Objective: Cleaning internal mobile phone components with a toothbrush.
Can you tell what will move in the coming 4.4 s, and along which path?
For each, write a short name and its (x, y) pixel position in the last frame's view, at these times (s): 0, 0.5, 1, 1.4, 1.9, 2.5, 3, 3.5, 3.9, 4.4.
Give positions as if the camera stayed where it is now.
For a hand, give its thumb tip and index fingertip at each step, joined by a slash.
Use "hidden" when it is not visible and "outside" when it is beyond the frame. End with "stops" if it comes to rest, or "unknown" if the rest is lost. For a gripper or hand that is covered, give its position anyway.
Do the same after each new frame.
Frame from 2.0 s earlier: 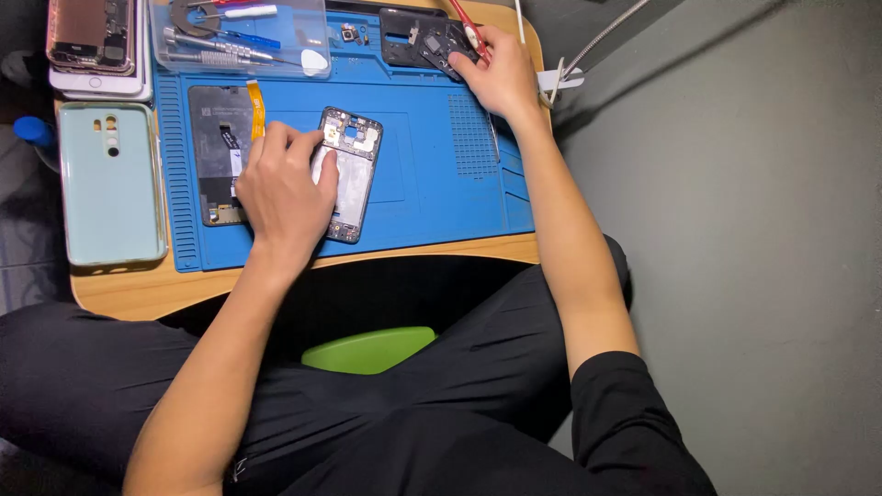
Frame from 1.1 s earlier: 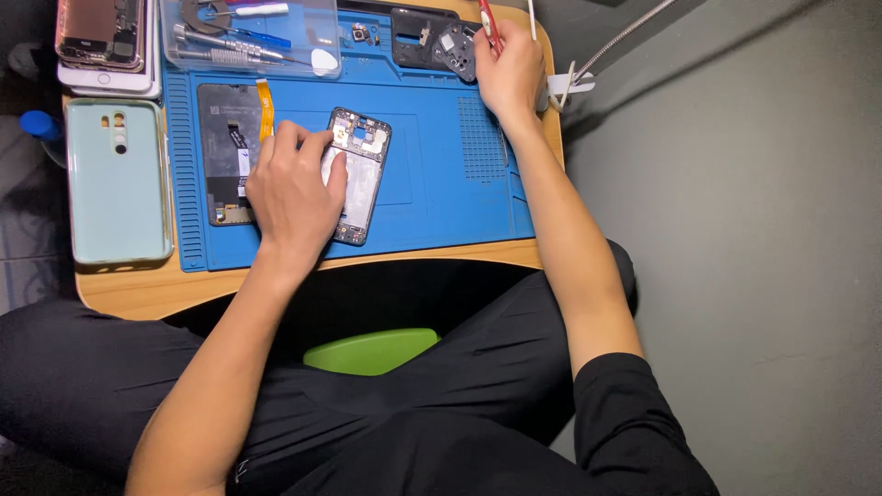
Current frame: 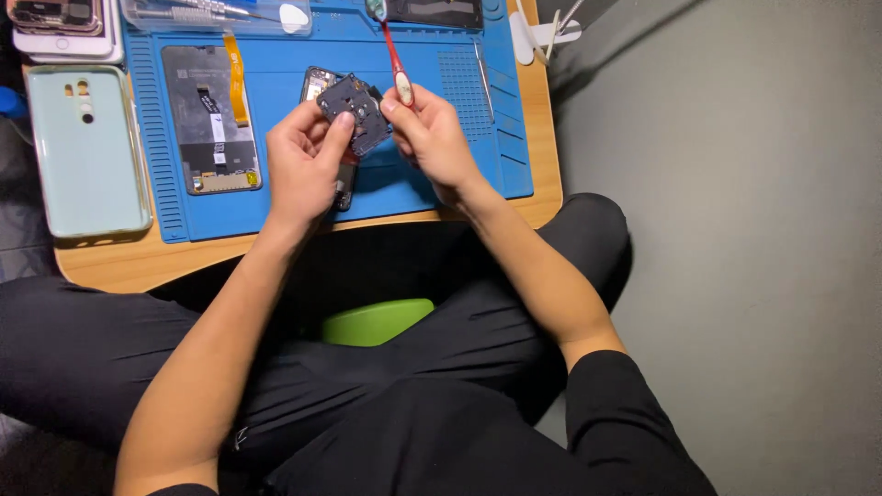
red and white toothbrush: (395, 62) (405, 71) (388, 113) (399, 108) (398, 113) (399, 111) (412, 111) (399, 120) (399, 118) (419, 105)
black motherboard cover with camera lenses: (354, 113) (357, 123) (348, 130) (348, 128) (350, 127) (349, 126) (349, 128) (353, 130) (357, 134) (351, 129)
left hand: (349, 117)/(353, 106) (351, 121)/(351, 129) (350, 129)/(354, 108) (351, 131)/(354, 114) (354, 130)/(354, 113) (353, 129)/(354, 107) (350, 129)/(350, 110) (361, 138)/(359, 111) (361, 141)/(360, 103) (356, 138)/(353, 108)
right hand: (382, 101)/(387, 112) (379, 115)/(402, 132) (404, 124)/(399, 118) (409, 121)/(412, 105) (409, 126)/(408, 110) (408, 121)/(411, 107) (420, 123)/(425, 110) (408, 131)/(411, 116) (407, 129)/(411, 114) (427, 119)/(431, 104)

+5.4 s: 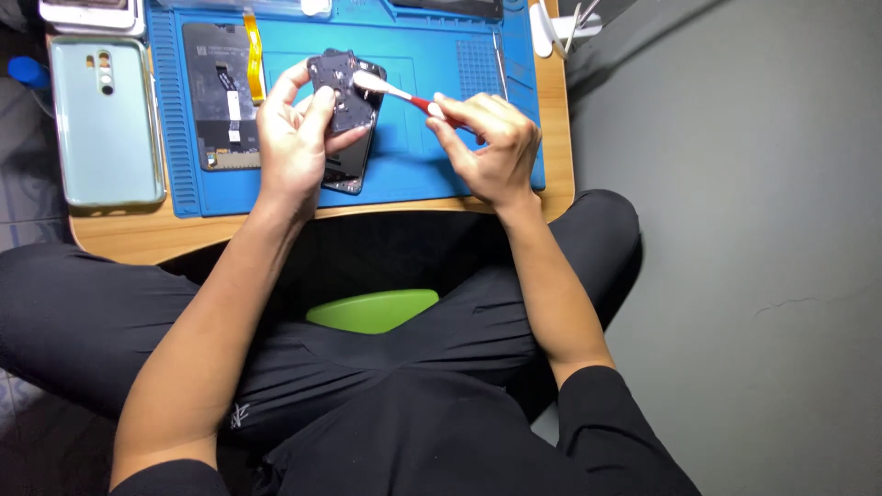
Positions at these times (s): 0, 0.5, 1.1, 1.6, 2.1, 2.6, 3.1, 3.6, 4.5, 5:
red and white toothbrush: (420, 103) (411, 108) (401, 118) (401, 110) (418, 93) (416, 102) (407, 110) (402, 120) (419, 100) (416, 105)
black motherboard cover with camera lenses: (343, 94) (327, 88) (331, 88) (340, 84) (346, 84) (343, 86) (343, 83) (332, 76) (337, 81) (338, 82)
left hand: (331, 89)/(326, 63) (317, 95)/(302, 75) (326, 105)/(308, 73) (331, 98)/(334, 66) (336, 92)/(351, 89) (331, 94)/(340, 85) (332, 95)/(340, 87) (323, 87)/(313, 105) (326, 93)/(329, 95) (329, 94)/(338, 88)
right hand: (430, 115)/(432, 104) (420, 121)/(422, 108) (409, 130)/(413, 114) (409, 125)/(414, 109) (426, 110)/(431, 97) (424, 115)/(426, 104) (413, 123)/(419, 104) (410, 132)/(414, 114) (427, 114)/(432, 98) (425, 116)/(429, 103)

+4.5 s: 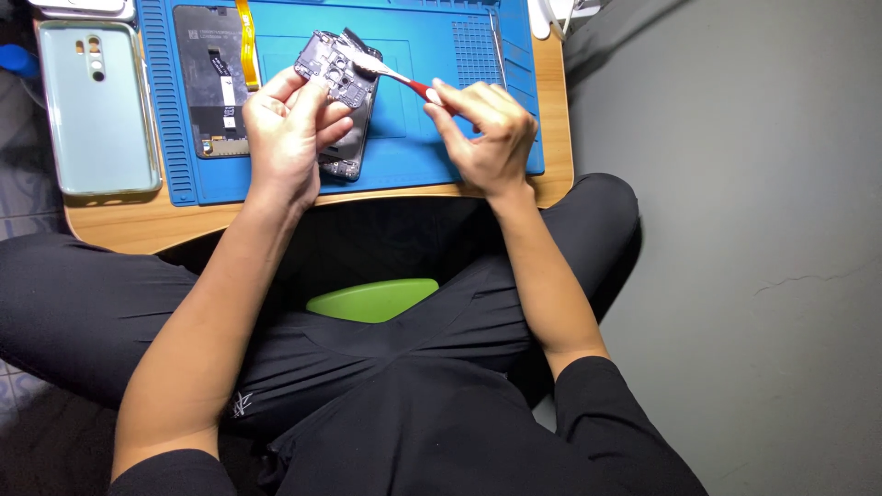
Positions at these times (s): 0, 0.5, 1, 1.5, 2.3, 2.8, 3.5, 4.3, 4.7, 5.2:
red and white toothbrush: (419, 88) (416, 93) (418, 89) (416, 96) (422, 96) (407, 105) (408, 104) (416, 95) (409, 102) (420, 90)
left hand: (324, 81)/(327, 83) (327, 82)/(336, 76) (325, 80)/(333, 81) (320, 80)/(330, 73) (320, 79)/(330, 73) (324, 80)/(331, 80) (331, 71)/(332, 64) stops
right hand: (427, 102)/(432, 86) (425, 104)/(430, 90) (427, 104)/(430, 87) (427, 108)/(429, 98) (431, 107)/(432, 98) (416, 119)/(416, 103) (416, 117)/(418, 101) (424, 108)/(428, 92) (418, 115)/(419, 102) (426, 105)/(430, 89)

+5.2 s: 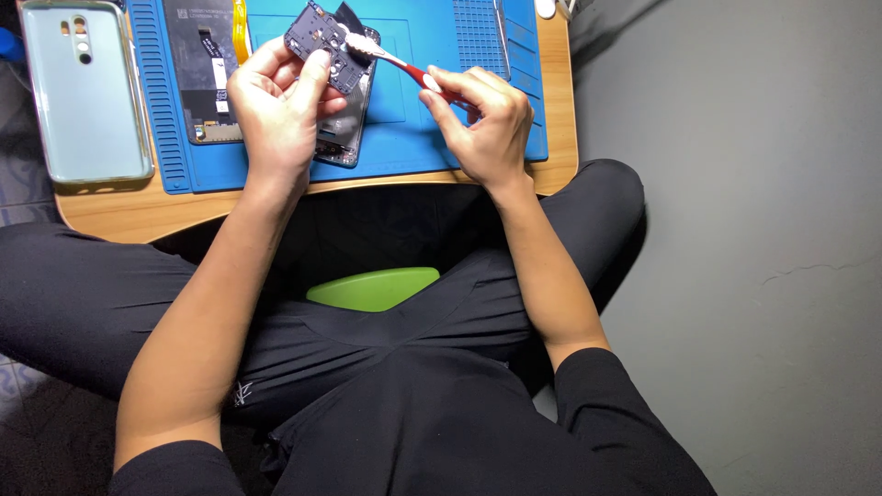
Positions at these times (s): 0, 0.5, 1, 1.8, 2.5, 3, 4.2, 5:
red and white toothbrush: (416, 73) (408, 88) (414, 79) (459, 55) (414, 122) (383, 160) (414, 79) (424, 73)
black motherboard cover with camera lenses: (327, 45) (327, 46) (327, 47) (345, 53) (432, 77) (385, 97) (368, 86) (352, 79)
left hand: (324, 53)/(322, 44) (324, 54)/(326, 46) (323, 54)/(328, 46) (342, 61)/(338, 42) (340, 53)/(380, 81) (365, 78)/(380, 95) (367, 95)/(371, 73) (355, 87)/(358, 64)
right hand: (423, 89)/(427, 72) (417, 99)/(417, 88) (423, 93)/(425, 79) (445, 79)/(448, 60) (409, 109)/(415, 102) (393, 148)/(392, 128) (429, 83)/(425, 75) (436, 78)/(435, 75)

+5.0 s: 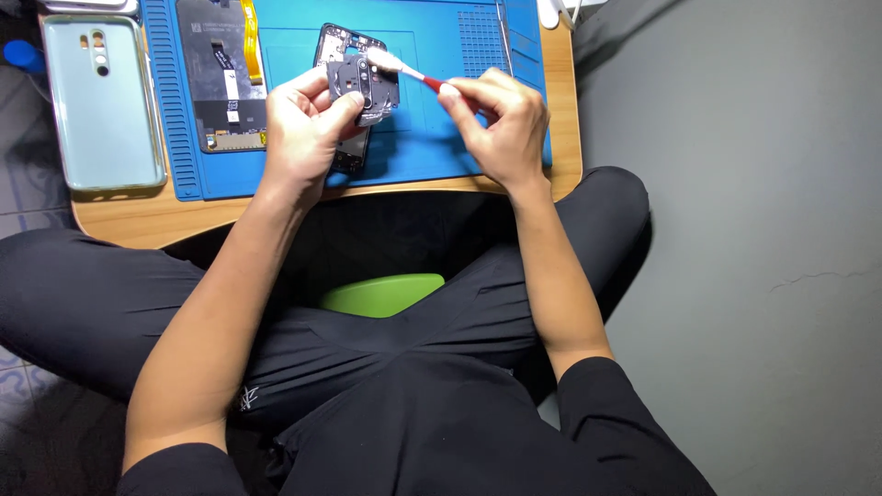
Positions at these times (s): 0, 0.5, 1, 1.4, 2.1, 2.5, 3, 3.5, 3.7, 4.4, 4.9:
red and white toothbrush: (433, 84) (424, 95) (415, 99) (419, 103) (431, 94) (425, 112) (425, 109) (456, 71) (457, 74) (454, 74) (444, 79)
black motherboard cover with camera lenses: (362, 90) (369, 94) (378, 101) (376, 98) (359, 84) (353, 84) (363, 91) (382, 101) (393, 117) (393, 128) (389, 128)
left hand: (365, 97)/(368, 75) (370, 104)/(375, 77) (376, 111)/(378, 85) (374, 111)/(379, 89) (359, 93)/(355, 66) (357, 93)/(352, 69) (363, 91)/(361, 73) (376, 104)/(385, 81) (396, 118)/(390, 92) (406, 155)/(395, 90) (369, 92)/(391, 93)
right hand: (444, 89)/(443, 86) (435, 101)/(432, 94) (427, 103)/(427, 100) (431, 104)/(432, 100) (441, 100)/(441, 97) (436, 115)/(435, 115) (436, 112)/(435, 110) (462, 88)/(452, 89) (415, 114)/(418, 124) (419, 115)/(428, 136) (417, 117)/(425, 138)

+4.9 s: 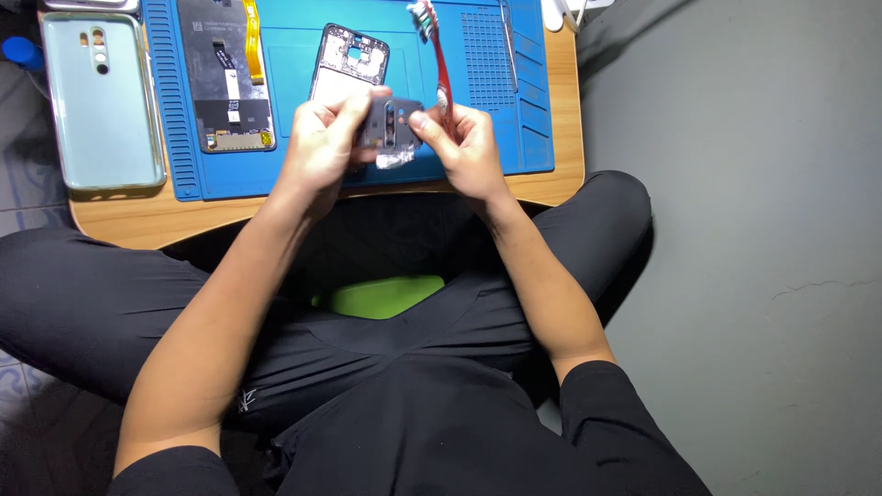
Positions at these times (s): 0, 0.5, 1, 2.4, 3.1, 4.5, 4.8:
red and white toothbrush: (444, 79) (418, 101) (428, 101) (509, 34) outside (430, 61) (432, 73)
black motherboard cover with camera lenses: (389, 128) (347, 91) (344, 91) (468, 76) (453, 39) stops
left hand: (368, 92)/(390, 93) (334, 75)/(351, 76) (329, 77)/(343, 66) (375, 100)/(366, 92) (378, 141)/(358, 103) (353, 85)/(358, 73) (345, 75)/(350, 63)
right hand: (416, 117)/(424, 138) (431, 106)/(429, 103) (443, 108)/(439, 115) (491, 68)/(499, 97) (479, 9)/(491, 31) (447, 77)/(430, 63) (447, 89)/(432, 81)

